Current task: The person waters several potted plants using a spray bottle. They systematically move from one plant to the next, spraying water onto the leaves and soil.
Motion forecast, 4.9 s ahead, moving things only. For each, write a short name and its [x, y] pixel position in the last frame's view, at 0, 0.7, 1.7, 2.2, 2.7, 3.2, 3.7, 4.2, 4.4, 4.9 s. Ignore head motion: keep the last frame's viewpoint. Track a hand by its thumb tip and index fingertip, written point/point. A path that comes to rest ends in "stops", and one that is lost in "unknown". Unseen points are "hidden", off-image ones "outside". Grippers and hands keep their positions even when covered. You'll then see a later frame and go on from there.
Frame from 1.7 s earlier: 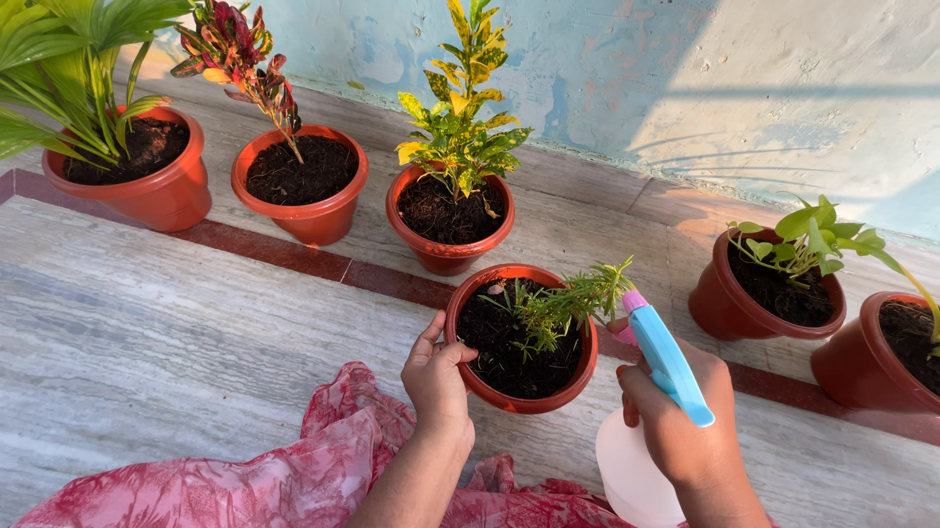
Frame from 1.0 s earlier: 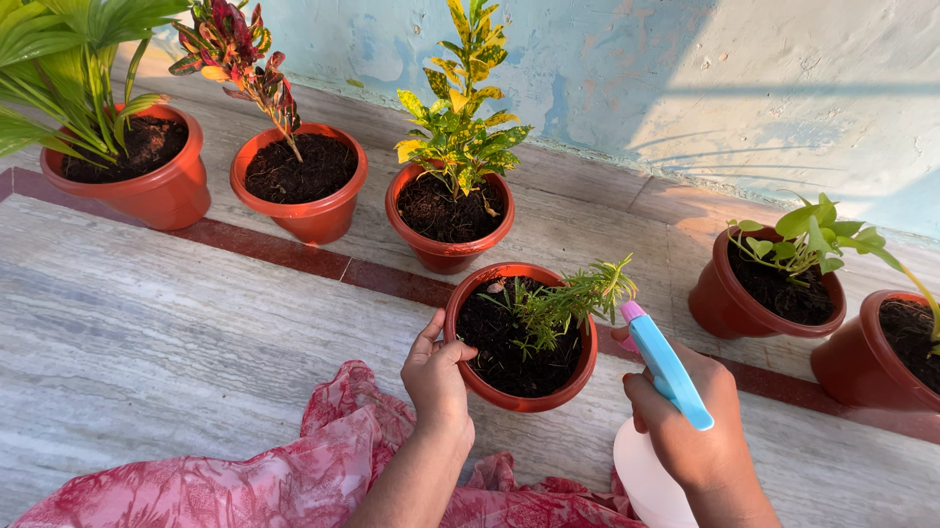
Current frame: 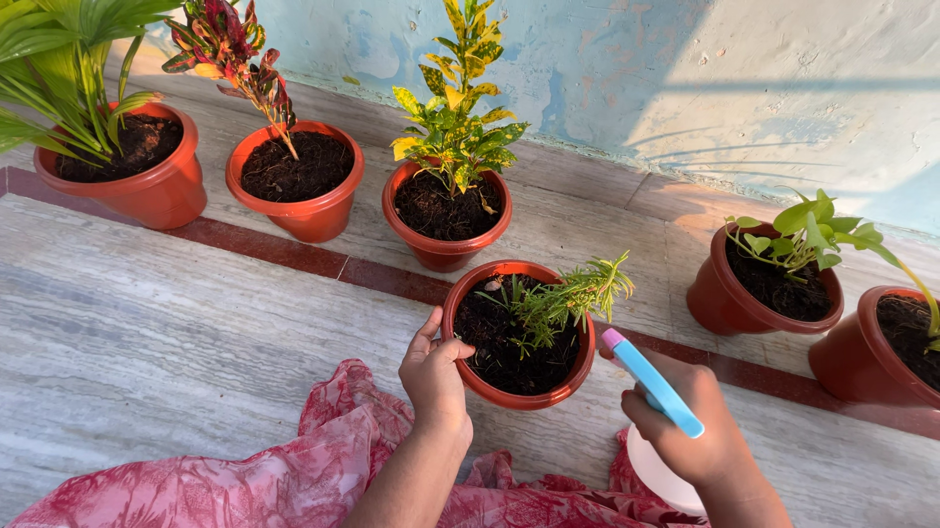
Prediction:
spray bottle with blue and pink head: [661, 396] [659, 382] [671, 372] [678, 358] [686, 351] [686, 355] [693, 356] [693, 359] [694, 356] [700, 363]
red pot with feathery fern: [519, 336] [519, 326] [521, 319] [543, 297] [557, 278] [567, 257] [576, 242] stops
left hand: [468, 348]/[443, 309] [473, 331]/[418, 329] [484, 333]/[472, 334] [515, 316]/[501, 310] [534, 296]/[518, 287] [549, 272]/[529, 263] [563, 254]/[536, 250] [572, 243]/[533, 239] [564, 241]/[507, 273] [597, 277]/[582, 309]
right hand: [631, 402]/[613, 356] [622, 389]/[622, 387] [636, 374]/[621, 330] [646, 358]/[636, 313] [655, 345]/[648, 303] [655, 351]/[650, 304] [658, 353]/[656, 304] [658, 352]/[654, 307] [657, 350]/[657, 303] [674, 361]/[664, 313]

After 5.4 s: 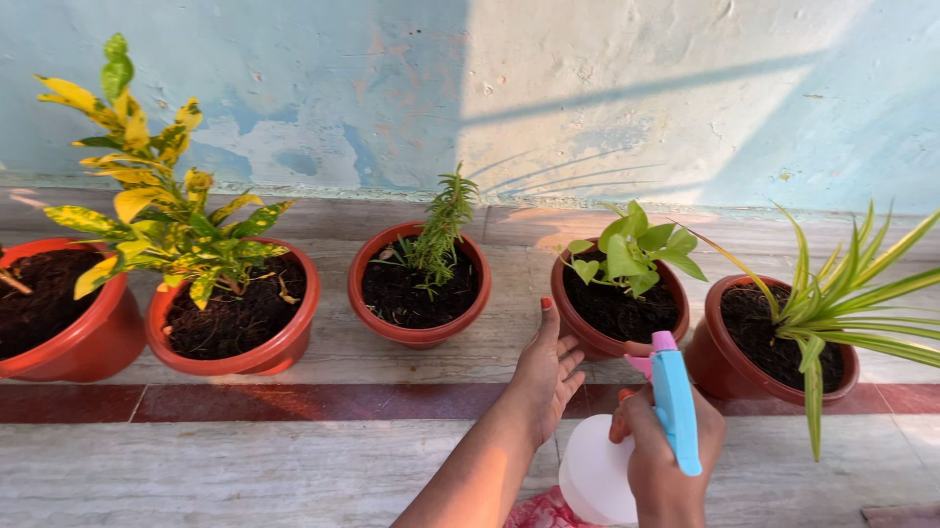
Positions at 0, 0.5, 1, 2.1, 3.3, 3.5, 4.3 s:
spray bottle with blue and pink head: [673, 411] [724, 407] [742, 416] outside outside outside outside
red pot with lime-green pothos: [620, 299] [619, 297] [592, 331] [367, 521] [296, 527] stops
left hand: [547, 306]/[555, 325] [548, 300]/[582, 317] [522, 328]/[554, 358] [247, 463]/[308, 491] outside/[184, 494] outside/[204, 487] outside/[185, 507]
right hand: [636, 405]/[631, 352] [680, 401]/[679, 353] [690, 400]/[689, 356] outside outside outside outside

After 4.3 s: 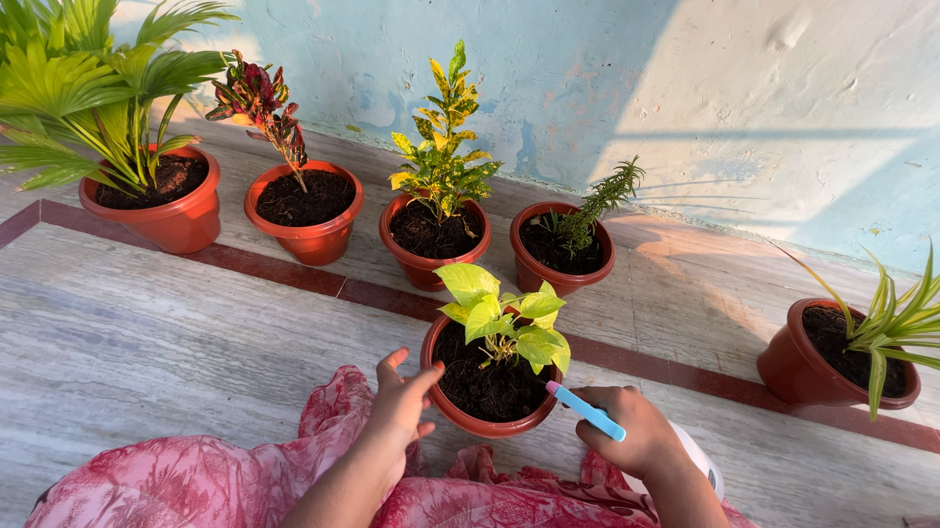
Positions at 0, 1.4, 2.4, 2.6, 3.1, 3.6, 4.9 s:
left hand: [437, 365]/[403, 354] [424, 369]/[413, 328] [434, 345]/[419, 312] [432, 364]/[399, 356] [450, 400]/[435, 378] [434, 367]/[430, 333] [421, 341]/[399, 336]

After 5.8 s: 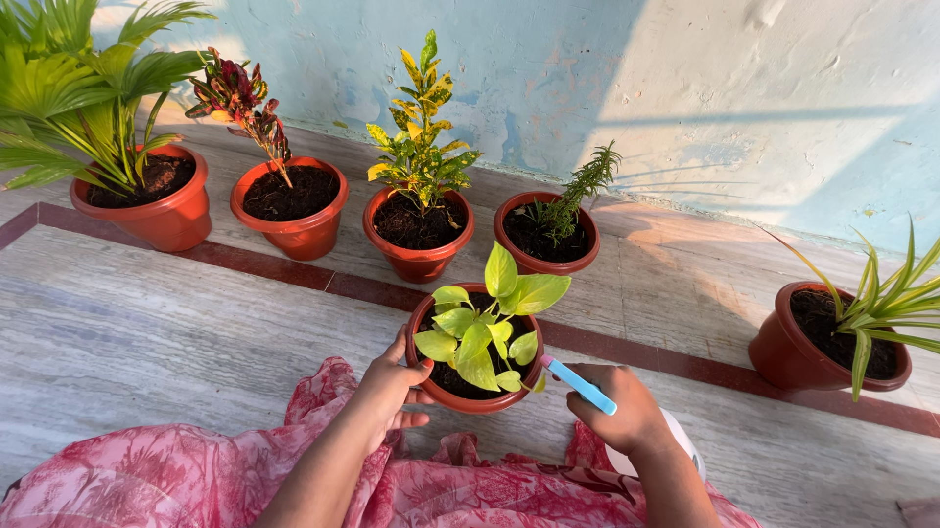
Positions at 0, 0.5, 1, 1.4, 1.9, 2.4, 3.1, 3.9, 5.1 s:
spray bottle with blue and pink head: [586, 390] [581, 385] [582, 386] [585, 383] [584, 381] [581, 381] [584, 381] [575, 378] [574, 375]
left hand: [430, 369]/[406, 329] [428, 344]/[423, 311] [436, 324]/[439, 299] [443, 318]/[447, 305] [431, 347]/[408, 336] [450, 379]/[414, 346] [424, 352]/[419, 322] [464, 386]/[417, 359] [429, 360]/[422, 320]
right hand: [574, 402]/[579, 402] [572, 397]/[568, 380] [567, 399]/[581, 401] [574, 400]/[577, 394] [574, 397]/[580, 390] [570, 397]/[581, 395] [575, 396]/[574, 382] [568, 393]/[576, 390] [568, 386]/[563, 365]

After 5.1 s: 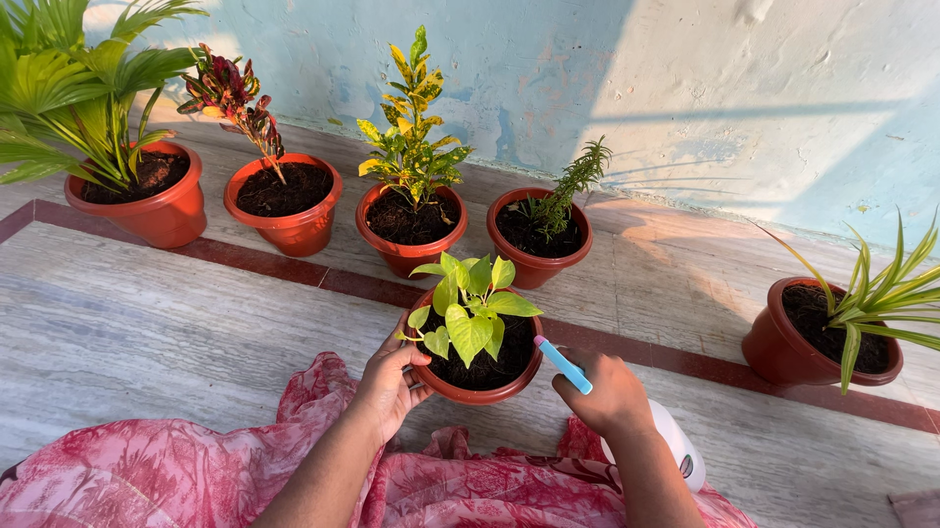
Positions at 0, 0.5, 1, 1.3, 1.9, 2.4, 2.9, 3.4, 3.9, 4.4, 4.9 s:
spray bottle with blue and pink head: [567, 370] [567, 369] [564, 376] [562, 382] [567, 384] [570, 387] [572, 384] [562, 392] [561, 390] [558, 391] [565, 383]
left hand: [423, 355]/[416, 316] [421, 357]/[413, 314] [424, 356]/[414, 315] [424, 357]/[418, 316] [435, 347]/[405, 311] [433, 329]/[394, 300] [494, 357]/[435, 306] [508, 390]/[445, 303] [507, 387]/[447, 301] [506, 389]/[475, 315] [505, 391]/[486, 325]
right hand: [561, 381]/[556, 360] [560, 381]/[554, 359] [556, 389]/[551, 366] [556, 393]/[548, 366] [560, 395]/[553, 365] [557, 396]/[553, 366] [556, 392]/[556, 369] [536, 393]/[537, 370] [535, 388]/[536, 367] [533, 391]/[535, 373] [538, 381]/[543, 371]

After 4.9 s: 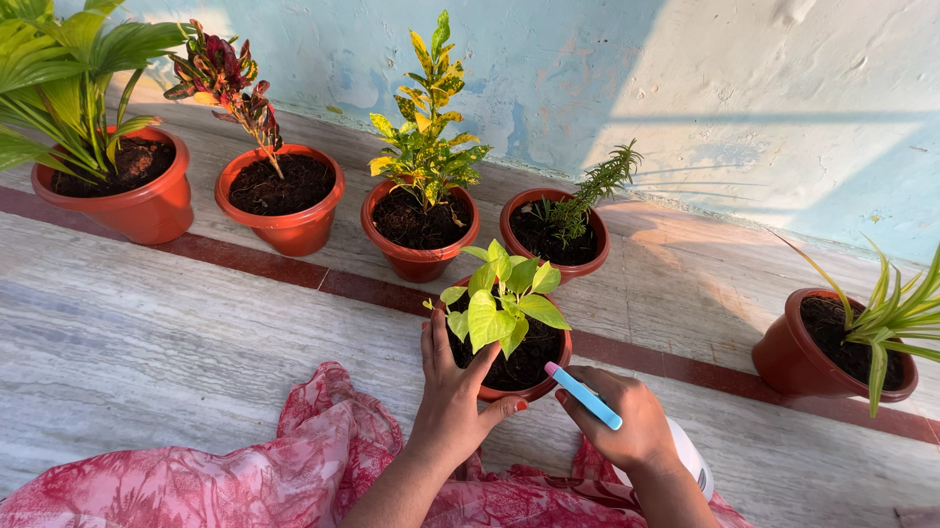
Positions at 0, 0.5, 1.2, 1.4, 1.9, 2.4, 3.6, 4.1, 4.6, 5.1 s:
spray bottle with blue and pink head: [589, 400] [595, 391] [597, 381] [594, 380] [590, 390] [584, 397] stops
left hand: [523, 408]/[503, 336] [523, 405]/[498, 337] [521, 387]/[475, 338] [495, 369]/[443, 343] [469, 369]/[430, 343] [457, 364]/[424, 334] [449, 343]/[415, 325] [485, 354]/[455, 322] [498, 362]/[460, 322] [506, 364]/[461, 330]
right hand: [561, 398]/[564, 387] [569, 387]/[568, 367] [571, 376]/[580, 364] [569, 377]/[574, 359] [561, 381]/[566, 365] [554, 389]/[556, 369] stops

